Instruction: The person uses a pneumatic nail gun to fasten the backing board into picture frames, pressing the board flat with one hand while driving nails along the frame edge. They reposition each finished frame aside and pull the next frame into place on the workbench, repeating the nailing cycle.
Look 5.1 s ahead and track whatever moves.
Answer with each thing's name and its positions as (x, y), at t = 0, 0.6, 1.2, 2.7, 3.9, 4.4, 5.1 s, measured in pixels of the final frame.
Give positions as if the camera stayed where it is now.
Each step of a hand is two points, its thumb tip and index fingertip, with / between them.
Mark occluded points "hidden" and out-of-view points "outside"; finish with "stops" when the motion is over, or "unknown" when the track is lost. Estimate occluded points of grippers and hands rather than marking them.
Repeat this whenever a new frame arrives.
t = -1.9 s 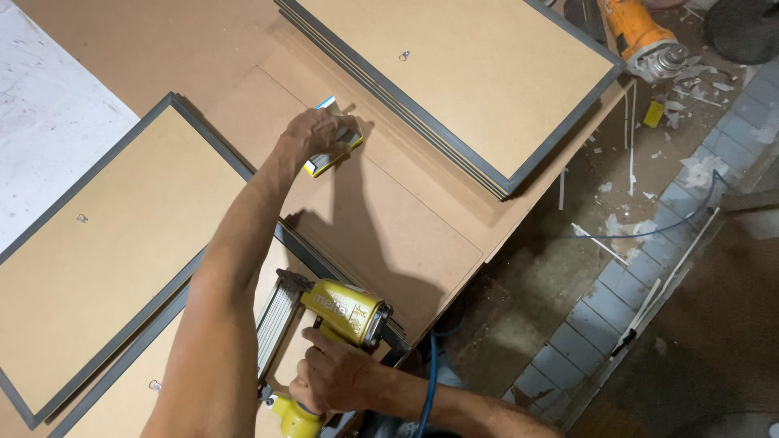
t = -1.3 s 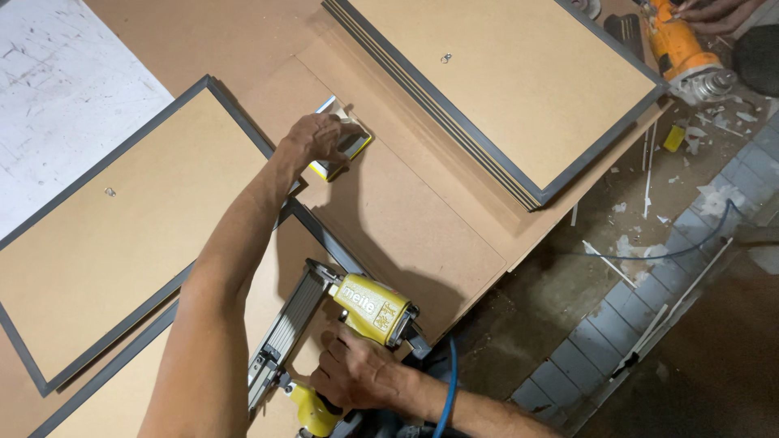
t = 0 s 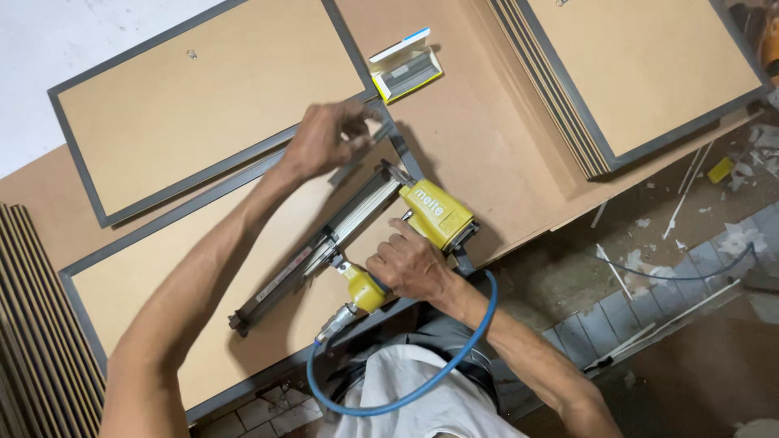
yellow pneumatic nail gun: (420, 219) (424, 215) (431, 242) (415, 226) (410, 213) stops
strip of nails: (362, 152) (382, 191) (387, 227) hidden hidden hidden hidden
left hand: (367, 137)/(379, 116) (367, 193)/(375, 177) (372, 239)/(383, 226) (210, 339)/(263, 326) (278, 333)/(266, 359) (356, 245)/(353, 219) (346, 238)/(346, 210)
right hand: (380, 261)/(385, 266) (391, 274)/(390, 269) (399, 308)/(397, 302) (385, 296)/(393, 284) (381, 284)/(395, 272) stops

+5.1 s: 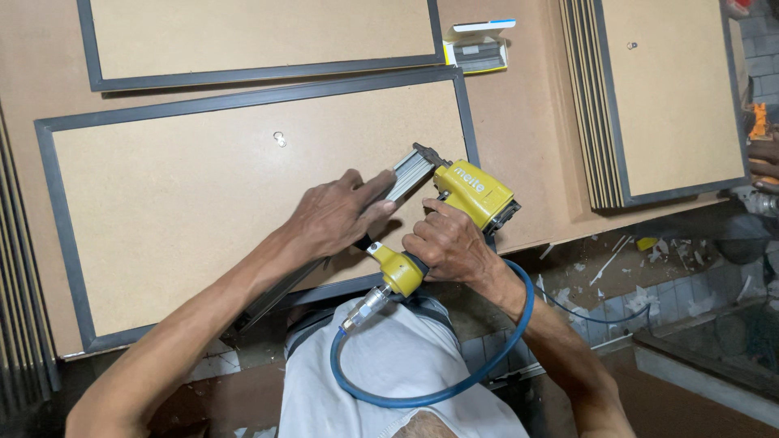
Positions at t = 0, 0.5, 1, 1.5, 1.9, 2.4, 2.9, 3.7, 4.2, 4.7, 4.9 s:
left hand: (390, 202)/(387, 176) (184, 277)/(246, 271) (197, 255)/(258, 251) (291, 263)/(297, 249) (303, 258)/(299, 246) (306, 255)/(303, 246) (284, 239)/(288, 231) (271, 248)/(267, 269) (255, 250)/(263, 275) (248, 265)/(251, 294) (267, 244)/(271, 273)
right hand: (408, 254)/(421, 248) (404, 255)/(419, 248) (401, 256)/(416, 249) (402, 255)/(416, 247) (421, 251)/(414, 228) (421, 257)/(416, 235) (418, 254)/(410, 229) (418, 251)/(420, 236) (431, 255)/(426, 244) (425, 254)/(429, 243) (423, 255)/(427, 244)

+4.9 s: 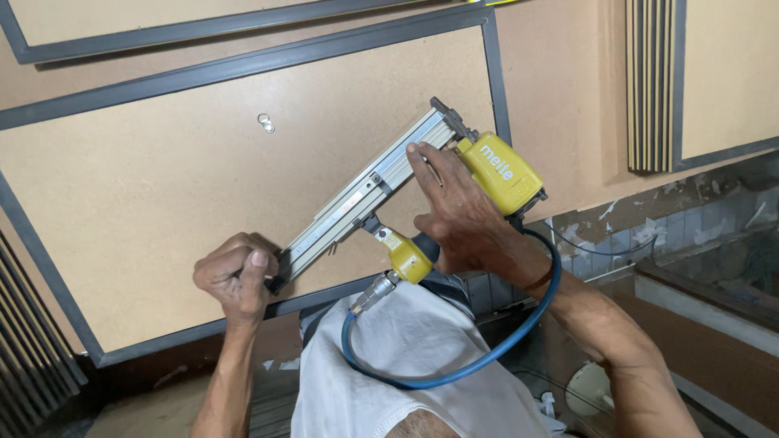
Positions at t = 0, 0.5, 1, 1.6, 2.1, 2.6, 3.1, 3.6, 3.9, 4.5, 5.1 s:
yellow pneumatic nail gun: (484, 176) (483, 178) (475, 181) (487, 169) (503, 207) (465, 241) (340, 159) (327, 127) (325, 127) (282, 149) (177, 143)
left hand: (260, 245)/(270, 269) (301, 201)/(298, 220) (312, 178)/(324, 190) (243, 121)/(266, 99) (291, 159)/(270, 114) (230, 128)/(213, 77) (202, 104)/(156, 58) (233, 82)/(204, 71) (232, 80)/(203, 75) (176, 90)/(151, 72) (167, 85)/(145, 72)
right hand: (435, 241)/(440, 229) (426, 237)/(431, 224) (420, 234)/(409, 223) (431, 228)/(439, 208) (530, 211)/(559, 193) (506, 268)/(517, 264) (372, 140)/(376, 143) (352, 92)/(361, 92) (345, 91)/(355, 94) (303, 125)/(309, 118) (175, 109)/(198, 114)

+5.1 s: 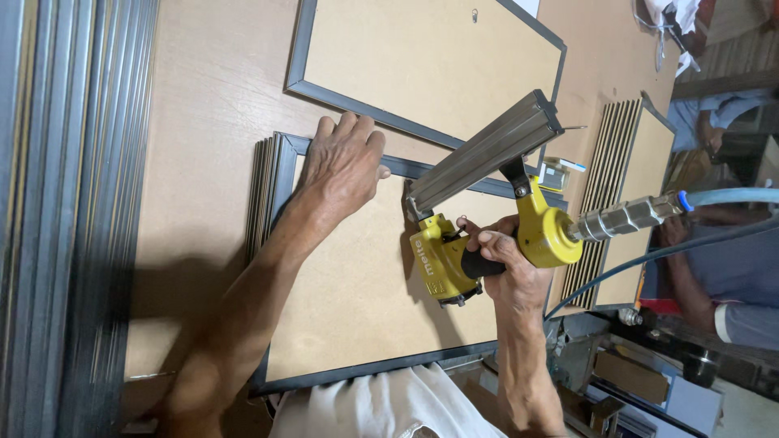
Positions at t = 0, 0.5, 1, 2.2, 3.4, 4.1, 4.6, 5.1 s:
yellow pneumatic nail gun: (458, 247) (455, 253) (531, 285) (506, 272) (508, 266) (509, 270) (504, 277) (509, 258)
left hand: (387, 173)/(368, 153) (386, 169)/(373, 147) (471, 270)/(458, 270) (340, 342)/(338, 351) (455, 280)/(451, 232) (336, 342)/(355, 323) (394, 316)/(403, 266) (375, 210)/(376, 193)
right hand: (498, 240)/(491, 240) (484, 252)/(495, 243) (484, 313)/(496, 309) (452, 319)/(470, 313) (455, 308)/(466, 305) (458, 313)/(468, 310) (451, 324)/(468, 320) (489, 289)/(501, 268)

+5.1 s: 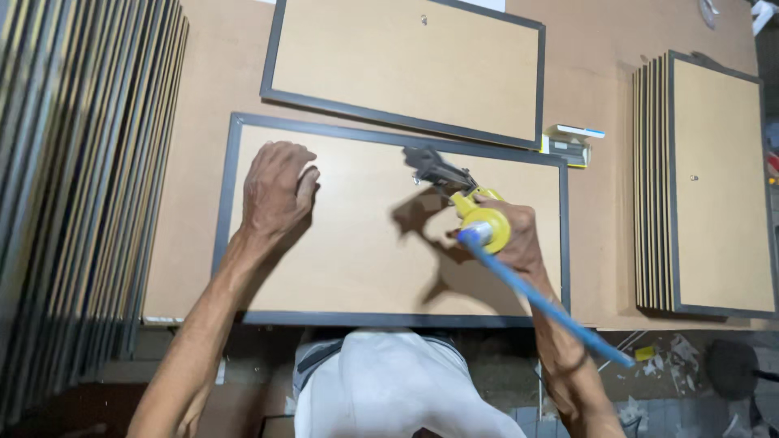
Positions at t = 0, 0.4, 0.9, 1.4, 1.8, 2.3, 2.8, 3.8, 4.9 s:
yellow pneumatic nail gun: (470, 207) (409, 208) (391, 194) (392, 198) (326, 144) (324, 142) (298, 220) (440, 157) (354, 249)
left hand: (319, 170)/(314, 153) (337, 137)/(326, 122) (347, 140)/(331, 131) (319, 157)/(287, 114) (260, 278)/(237, 258) (250, 271)/(239, 254) (247, 269)/(235, 252) (317, 321)/(274, 273) (342, 311)/(301, 258)
right hand: (454, 243)/(466, 221) (430, 186)/(436, 183) (407, 172)/(417, 166) (413, 190)/(422, 190) (346, 141)/(351, 134) (341, 149)/(346, 137) (317, 236)/(327, 223) (462, 147)/(474, 144) (394, 269)/(399, 267)

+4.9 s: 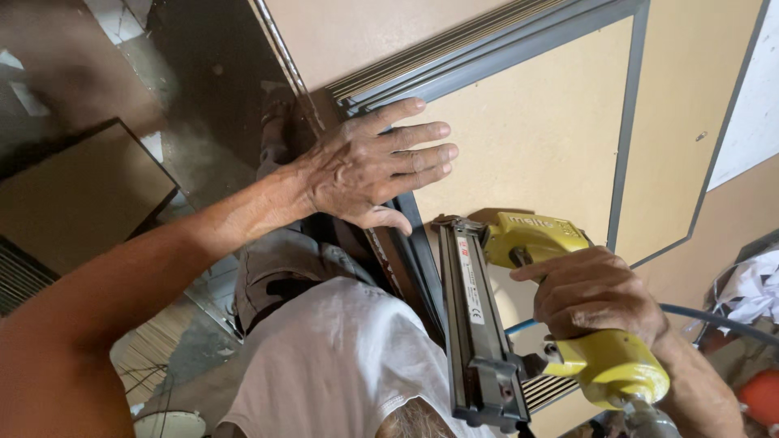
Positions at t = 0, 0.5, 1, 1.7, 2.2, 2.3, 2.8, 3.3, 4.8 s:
yellow pneumatic nail gun: (533, 262) (540, 257) (536, 346) (539, 344) (541, 345) (542, 349) (542, 411) (547, 398) (475, 369)
dark picture frame with backing board: (511, 189) (511, 189) (511, 189) (511, 189) (511, 189) (511, 189) (511, 189) (511, 189) (601, 261)
left hand: (402, 239)/(444, 166) (406, 244)/(448, 169) (432, 275)/(469, 244) (432, 275)/(464, 254) (431, 284)/(462, 255) (431, 278)/(464, 252) (439, 353)/(474, 322) (450, 333)/(475, 320) (691, 340)/(767, 315)
right hand: (563, 342)/(555, 335) (552, 356)/(560, 341) (566, 427)/(550, 411) outside/(558, 423) outside/(560, 417) (565, 432)/(555, 418) outside outside (479, 373)/(484, 376)

